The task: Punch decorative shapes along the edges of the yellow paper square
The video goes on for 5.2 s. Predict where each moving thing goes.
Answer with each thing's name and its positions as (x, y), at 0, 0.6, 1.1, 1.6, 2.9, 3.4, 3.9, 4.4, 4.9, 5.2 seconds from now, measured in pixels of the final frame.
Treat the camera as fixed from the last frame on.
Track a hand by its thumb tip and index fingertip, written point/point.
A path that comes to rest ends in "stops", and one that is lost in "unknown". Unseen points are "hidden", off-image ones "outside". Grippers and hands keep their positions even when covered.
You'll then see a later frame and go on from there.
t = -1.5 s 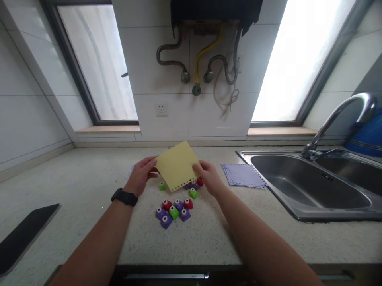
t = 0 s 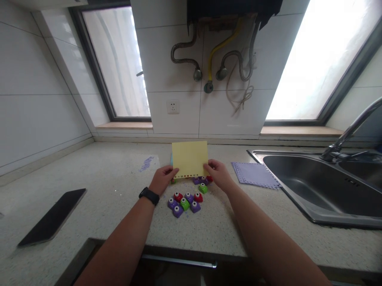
yellow paper square: (190, 159) (190, 159) (190, 159) (190, 159) (174, 157) (167, 150) (165, 148) (167, 149) stops
left hand: (180, 169)/(178, 174) (179, 169)/(177, 176) (178, 171)/(178, 167) (178, 171)/(178, 167) (176, 164)/(176, 165) (171, 159)/(171, 161) (169, 157)/(168, 159) (172, 159)/(171, 159) stops
right hand: (204, 165)/(203, 167) (204, 165)/(204, 167) (204, 165)/(204, 167) (204, 165)/(204, 167) (209, 163)/(207, 162) (207, 169)/(205, 168) (206, 177)/(204, 179) (204, 174)/(203, 175) (205, 184)/(201, 187) (195, 178)/(198, 177)

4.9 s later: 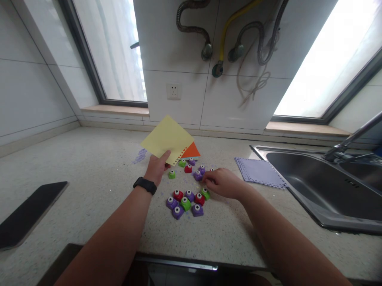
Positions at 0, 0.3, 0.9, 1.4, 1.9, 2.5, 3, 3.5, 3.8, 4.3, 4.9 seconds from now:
yellow paper square: (168, 140) (170, 140) (176, 143) (175, 142) (177, 143) (185, 148) (190, 162) (188, 159) (189, 161) (184, 166) (185, 165)
purple craft punch: (198, 176) (198, 175) (203, 166) (217, 155) (215, 156) (207, 168) (218, 169) (228, 153) (236, 150) (237, 158) (233, 162)
left hand: (172, 151)/(171, 150) (174, 152)/(172, 151) (179, 154)/(177, 153) (179, 152)/(176, 149) (181, 153)/(178, 150) (185, 157)/(185, 156) (180, 161)/(185, 163) (185, 163)/(186, 161) (184, 164)/(184, 160) stops
right hand: (208, 181)/(204, 184) (197, 174)/(200, 172) (202, 165)/(202, 163) (222, 150)/(220, 150) (219, 152)/(217, 148) (207, 165)/(201, 156) (218, 166)/(211, 162) (232, 153)/(227, 146) (234, 158)/(238, 144) (234, 170)/(244, 149) (231, 175)/(240, 153)

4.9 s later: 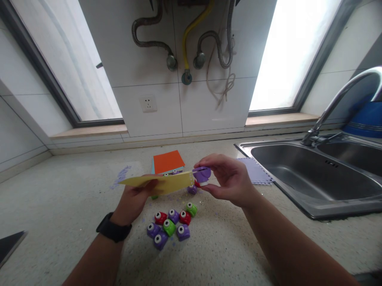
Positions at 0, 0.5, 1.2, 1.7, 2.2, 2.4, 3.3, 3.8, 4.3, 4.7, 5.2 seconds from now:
yellow paper square: (161, 183) (164, 181) (166, 187) stops
purple craft punch: (202, 174) (199, 167) (197, 165) (193, 172) (193, 175) stops
left hand: (159, 181)/(159, 179) (159, 184)/(161, 178) (158, 189)/(160, 187) stops
right hand: (202, 189)/(203, 164) (198, 179)/(198, 162) (196, 166)/(195, 161) (192, 171)/(192, 175) (191, 173)/(194, 178) stops

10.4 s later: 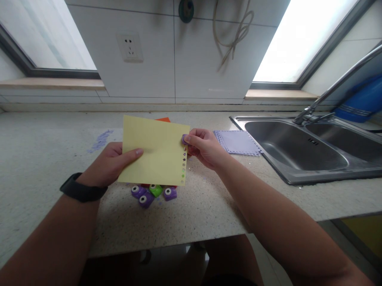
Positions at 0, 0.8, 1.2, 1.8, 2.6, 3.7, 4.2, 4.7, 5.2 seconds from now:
yellow paper square: (154, 151) (154, 151) (154, 151) (153, 147) (154, 149) (157, 175) (158, 173) (162, 143) (164, 142)
purple craft punch: (185, 139) (185, 139) (185, 138) (199, 138) (186, 162) hidden hidden (187, 166) (187, 166)
left hand: (143, 152)/(149, 151) (144, 152)/(150, 151) (144, 151)/(148, 151) (140, 146)/(147, 146) (140, 142)/(146, 142) (147, 164)/(151, 159) (147, 161)/(151, 157) (139, 146)/(144, 149) (144, 149)/(147, 152)
right hand: (182, 137)/(190, 141) (181, 137)/(191, 140) (183, 134)/(189, 139) (188, 138)/(189, 141) (184, 160)/(192, 165) (183, 160)/(191, 166) (172, 156)/(177, 159) (182, 137)/(186, 140) (184, 134)/(186, 139)

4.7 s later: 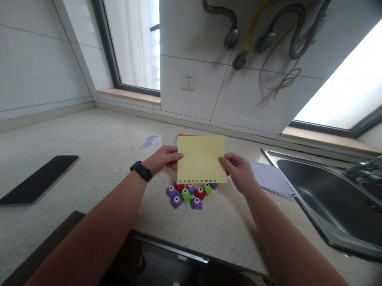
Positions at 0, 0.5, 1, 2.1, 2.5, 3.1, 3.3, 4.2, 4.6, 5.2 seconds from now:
yellow paper square: (201, 159) (202, 158) (200, 161) (183, 139) (188, 142) (193, 147) (194, 149) (190, 168) (175, 165) (180, 174)
purple craft punch: hidden hidden hidden (209, 173) (224, 155) (214, 164) (214, 164) (218, 170) (217, 161) (216, 160)
left hand: (185, 156)/(185, 159) (187, 160)/(186, 162) (188, 162)/(186, 166) (179, 145)/(179, 145) (184, 149)/(184, 148) (189, 152)/(189, 152) (188, 154)/(188, 155) (185, 160)/(188, 160) (169, 159)/(171, 156) (169, 163)/(169, 165)
right hand: (219, 158)/(221, 162) (221, 157)/(220, 161) (220, 157)/(219, 162) (209, 172)/(211, 172) (227, 152)/(222, 155) (214, 165)/(211, 157) (215, 163)/(210, 159) (221, 172)/(214, 166) (220, 159)/(216, 154) (213, 168)/(220, 153)

